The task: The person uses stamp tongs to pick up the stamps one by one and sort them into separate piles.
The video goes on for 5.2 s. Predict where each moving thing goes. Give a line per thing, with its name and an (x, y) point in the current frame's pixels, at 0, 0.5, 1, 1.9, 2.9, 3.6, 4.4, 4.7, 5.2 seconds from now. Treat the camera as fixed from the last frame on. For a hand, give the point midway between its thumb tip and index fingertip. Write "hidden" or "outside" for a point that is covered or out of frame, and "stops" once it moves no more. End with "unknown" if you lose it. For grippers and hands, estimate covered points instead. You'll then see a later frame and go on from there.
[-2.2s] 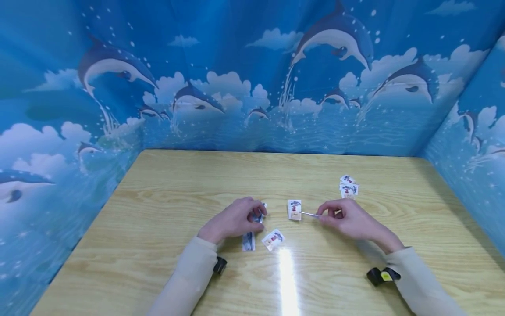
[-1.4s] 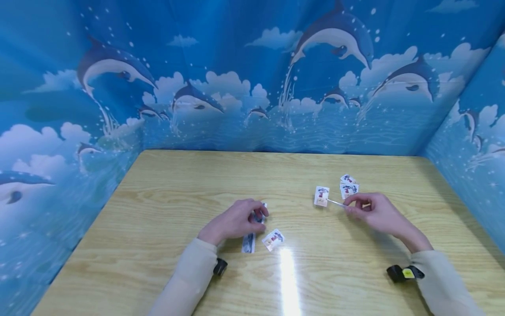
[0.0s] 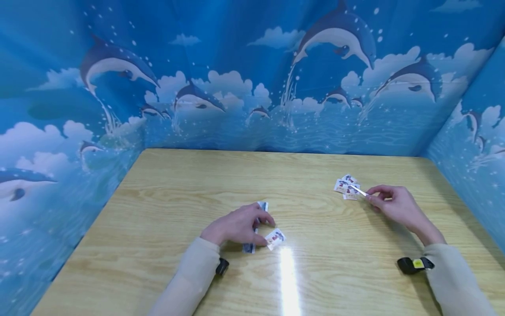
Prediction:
metal stamp tongs: (365, 194) (363, 196) (355, 200) (330, 218) (309, 236) (302, 235) (309, 230) (317, 224) (333, 218)
white stamp with colorful figure: (275, 239) (275, 239) (275, 239) (275, 239) (275, 239) (275, 237) (284, 230) (291, 224) (301, 225)
left hand: (270, 236) (271, 235) (272, 236) (272, 238) (272, 238) (273, 237) (272, 229) (270, 225) (255, 219)
right hand: (366, 197) (365, 198) (356, 202) (332, 221) (313, 240) (304, 239) (312, 233) (320, 228) (334, 222)

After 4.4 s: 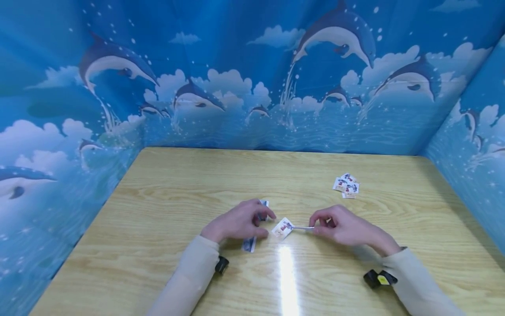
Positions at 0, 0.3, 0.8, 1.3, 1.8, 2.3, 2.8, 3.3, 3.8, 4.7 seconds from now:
metal stamp tongs: (309, 228) (317, 223) (332, 217) (329, 223) (323, 221) (321, 223) (329, 216) (346, 206) (364, 199) (374, 196)
white stamp with colorful figure: (283, 228) (291, 223) (300, 223) (300, 223) (298, 224) (297, 226) (303, 218) (318, 204) (333, 194) (344, 189)
left hand: (271, 228) (270, 223) (255, 218) (248, 218) stops
right hand: (312, 232) (319, 226) (334, 220) (333, 225) (325, 223) (323, 225) (331, 219) (348, 208) (364, 200) (374, 197)

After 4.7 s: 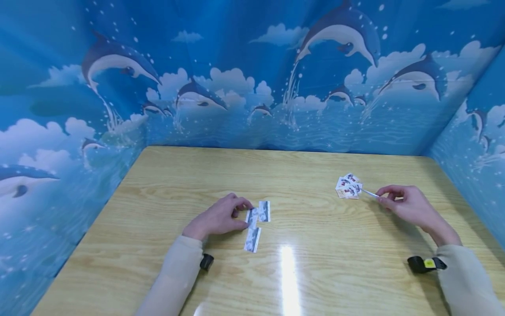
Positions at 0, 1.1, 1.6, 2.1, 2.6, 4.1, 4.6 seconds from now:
metal stamp tongs: (377, 197) (328, 213) (309, 217) (292, 219) (279, 219) (269, 220) (277, 202)
blue-gray landscape stamp: (252, 218) (252, 218) (252, 218) (252, 218) (252, 218) (248, 218) (256, 198)
right hand: (377, 198) (331, 216) (311, 221) (293, 223) (280, 223) (269, 221) (278, 204)

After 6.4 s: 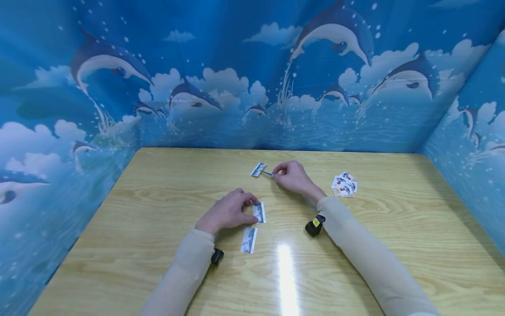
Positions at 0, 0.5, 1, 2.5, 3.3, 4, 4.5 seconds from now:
metal stamp tongs: (273, 175) (276, 178) (277, 182) (280, 211) (278, 212) (281, 204) (282, 192)
blue-gray landscape stamp: (259, 212) (259, 212) (259, 212) (259, 212) (259, 212) (261, 203) (262, 190)
left hand: (257, 213) (258, 214) (257, 212) (258, 212) (257, 212) (250, 221) (248, 238)
right hand: (272, 176) (275, 179) (277, 182) (282, 212) (279, 213) (282, 207) (283, 194)

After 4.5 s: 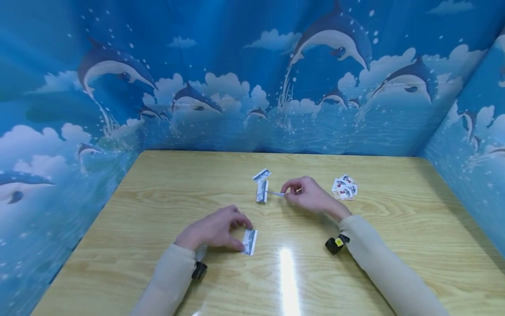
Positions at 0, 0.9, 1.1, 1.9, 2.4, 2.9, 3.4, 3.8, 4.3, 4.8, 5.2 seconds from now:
metal stamp tongs: (282, 194) (277, 185) (275, 185) (278, 185) (281, 206) (279, 226) (273, 228) (272, 228) (272, 228) (280, 211) (284, 193)
blue-gray landscape stamp: (262, 191) (259, 182) stops
blue-gray landscape stamp: (249, 242) (251, 234) (251, 234) (251, 234) (251, 234) (251, 234) (251, 234) (251, 234) (252, 232) (260, 213) (265, 191)
left hand: (248, 239) (248, 233) (248, 232) (248, 233) (248, 234) (248, 234) (248, 233) (248, 233) (248, 231) (245, 216) (241, 200)
right hand: (283, 196) (277, 186) (276, 186) (279, 186) (283, 207) (282, 226) (275, 229) (274, 230) (274, 229) (282, 213) (286, 195)

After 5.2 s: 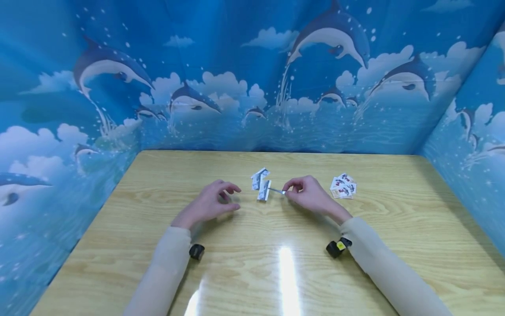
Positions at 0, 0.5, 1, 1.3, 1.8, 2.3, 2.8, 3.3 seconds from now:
metal stamp tongs: (282, 192) (281, 184) (283, 185) (284, 187) (279, 183) (281, 186) (301, 206) (310, 230)
blue-gray landscape stamp: (264, 190) (265, 180) (268, 180) (270, 183) (267, 176) (261, 180) stops
left hand: (239, 200) (236, 190) (235, 190) (235, 192) (234, 193) (233, 195) (232, 206) (237, 215)
right hand: (284, 194) (282, 185) (284, 186) (286, 188) (279, 183) (283, 187) (298, 203) (307, 229)

